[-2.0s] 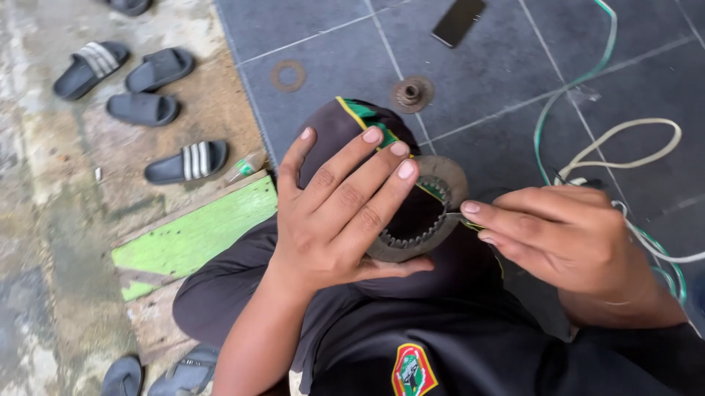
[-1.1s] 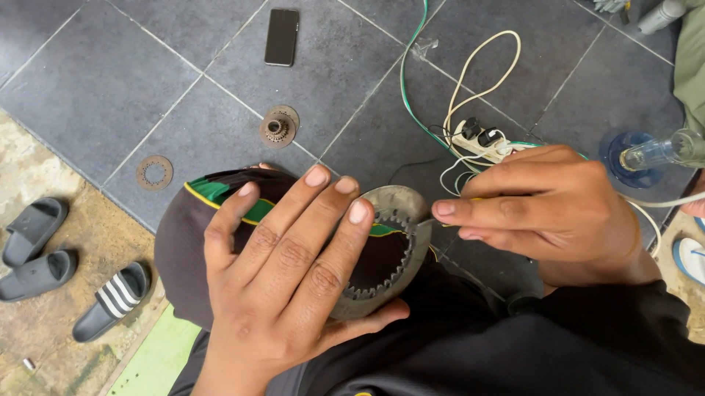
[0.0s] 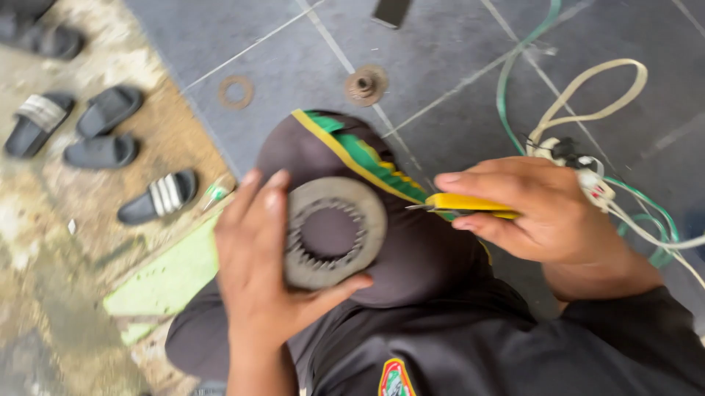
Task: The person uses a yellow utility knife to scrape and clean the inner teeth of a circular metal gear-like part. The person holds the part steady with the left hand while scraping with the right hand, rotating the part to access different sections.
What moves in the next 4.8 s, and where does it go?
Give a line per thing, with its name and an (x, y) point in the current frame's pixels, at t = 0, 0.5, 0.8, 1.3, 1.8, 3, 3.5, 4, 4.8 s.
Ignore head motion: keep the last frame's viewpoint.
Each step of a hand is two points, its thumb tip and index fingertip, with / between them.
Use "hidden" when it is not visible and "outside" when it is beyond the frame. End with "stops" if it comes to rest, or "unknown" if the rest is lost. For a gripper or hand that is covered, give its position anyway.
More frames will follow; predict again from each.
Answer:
toothed metal ring disc: (329, 232) (336, 225) (336, 224) (341, 219) (341, 219) (341, 222) (339, 220) (338, 222) (340, 204)
yellow utility knife: (476, 206) (417, 204) (414, 211) (413, 222) (440, 217) (441, 209) (412, 210) (411, 199) (503, 154)
left hand: (372, 277)/(275, 195) (355, 272)/(323, 177) (371, 257)/(313, 180) (386, 254)/(330, 168) (362, 267)/(344, 169) (380, 257)/(332, 176) (377, 253)/(329, 174) (374, 257)/(329, 177) (394, 243)/(323, 153)
right hand: (454, 220)/(451, 178) (435, 204)/(417, 194) (433, 213)/(413, 202) (434, 228)/(409, 216) (426, 226)/(409, 221) (431, 209)/(414, 206) (425, 214)/(413, 198) (426, 197)/(408, 185) (497, 169)/(494, 136)

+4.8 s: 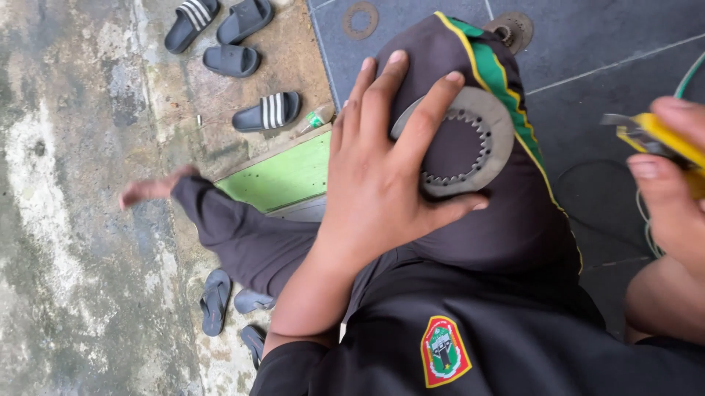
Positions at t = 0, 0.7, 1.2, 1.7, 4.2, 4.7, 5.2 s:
toothed metal ring disc: (452, 143) (464, 123) (471, 152) (458, 152) (437, 155) (432, 154) (429, 155)
yellow utility knife: (664, 140) (625, 155) (591, 168) (578, 151) hidden hidden (636, 160)
left hand: (495, 200)/(453, 82) (493, 188)/(448, 81) (484, 215)/(461, 102) (468, 205)/(437, 105) (450, 209)/(416, 106) (447, 209)/(411, 107) (445, 211)/(409, 108)

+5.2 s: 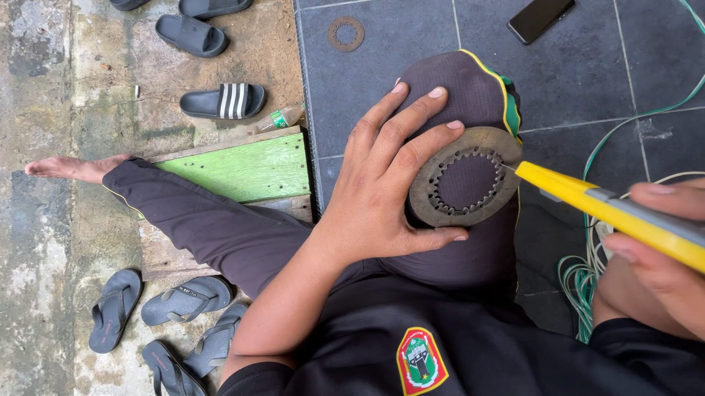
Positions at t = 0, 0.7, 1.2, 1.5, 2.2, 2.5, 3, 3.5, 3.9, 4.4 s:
yellow utility knife: (611, 211) (600, 237) (558, 238) (556, 244) (550, 248) (557, 244) (549, 243) (532, 240) (529, 233) (528, 233)
left hand: (472, 234)/(456, 129) (472, 230)/(450, 127) (481, 235)/(457, 132) (478, 236)/(452, 134) (474, 238)/(449, 135) (475, 240)/(449, 137) (474, 240)/(448, 132) (452, 240)/(412, 147) (348, 369)/(309, 303) (411, 271)/(384, 214)
right hand: (604, 257)/(627, 201) (527, 213)/(549, 182) (511, 202)/(532, 187) (504, 209)/(526, 190) (502, 211)/(521, 192) (505, 210)/(522, 189) (499, 213)/(518, 190) (487, 210)/(510, 193) (492, 205)/(518, 189) (492, 205)/(519, 189)

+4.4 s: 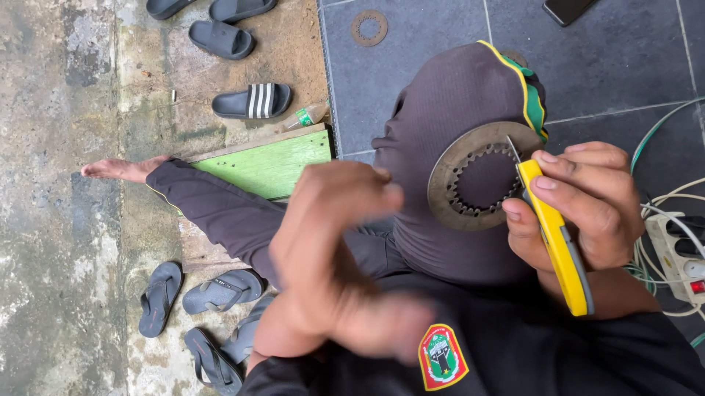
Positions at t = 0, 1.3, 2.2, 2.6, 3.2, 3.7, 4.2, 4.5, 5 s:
toothed metal ring disc: (486, 176) (535, 198) (544, 213) (545, 222) (556, 224) (507, 231) (593, 256) (562, 234) (498, 198)
yellow utility knife: (554, 233) (570, 286) (563, 291) (556, 297) (555, 301) (549, 300) (598, 322) (615, 309) (596, 296)
left hand: (421, 275)/(396, 217) (472, 231)/(468, 198) (461, 242)/(470, 202) (467, 205)/(479, 197) (477, 198)/(486, 198) (475, 217)/(470, 200) (560, 234)/(546, 218) (541, 224)/(532, 212) (486, 201)/(478, 192)
right hand: (515, 204)/(544, 187) (545, 246)/(555, 228) (539, 259)/(543, 235) (513, 271)/(536, 242) (516, 246)/(553, 249) (521, 281)/(509, 245) (551, 292)/(577, 276) (577, 292)/(579, 260) (534, 279)/(553, 239)

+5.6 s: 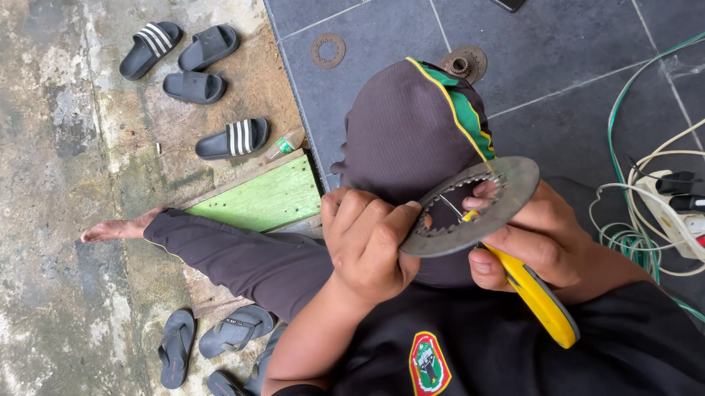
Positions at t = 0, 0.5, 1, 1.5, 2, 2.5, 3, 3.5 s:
toothed metal ring disc: (468, 206) (477, 227) (477, 227) (473, 223) (465, 204) (437, 173) (474, 206) (475, 214)
left hand: (418, 220)/(413, 208) (409, 230)/(417, 217) (410, 228)/(417, 217) (429, 247)/(421, 217) (419, 216)/(415, 209) (409, 211)/(393, 225) (411, 230)/(414, 230) (431, 229)/(423, 218)
right hand: (481, 250)/(486, 232) (486, 283)/(484, 230) (481, 276)/(485, 229) (490, 250)/(486, 235) (500, 245)/(509, 226) (488, 248)/(495, 225) (493, 245)/(501, 227) (480, 262)/(488, 221)

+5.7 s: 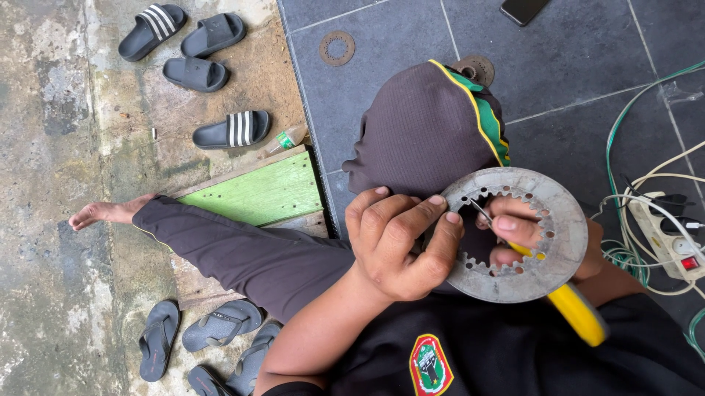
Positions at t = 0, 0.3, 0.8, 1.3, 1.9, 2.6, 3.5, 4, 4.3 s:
yellow utility knife: (560, 295) (560, 293) (514, 309) (534, 306) (531, 306) (518, 310) (527, 303) (527, 303) (535, 303)
right hand: (496, 226)/(479, 227) (499, 220)/(483, 223) (488, 246)/(486, 234) (489, 234)/(482, 235) (497, 236)/(486, 222) (490, 247)/(484, 240) (479, 240)/(479, 233) (484, 242)/(481, 227) (487, 233)/(476, 221)

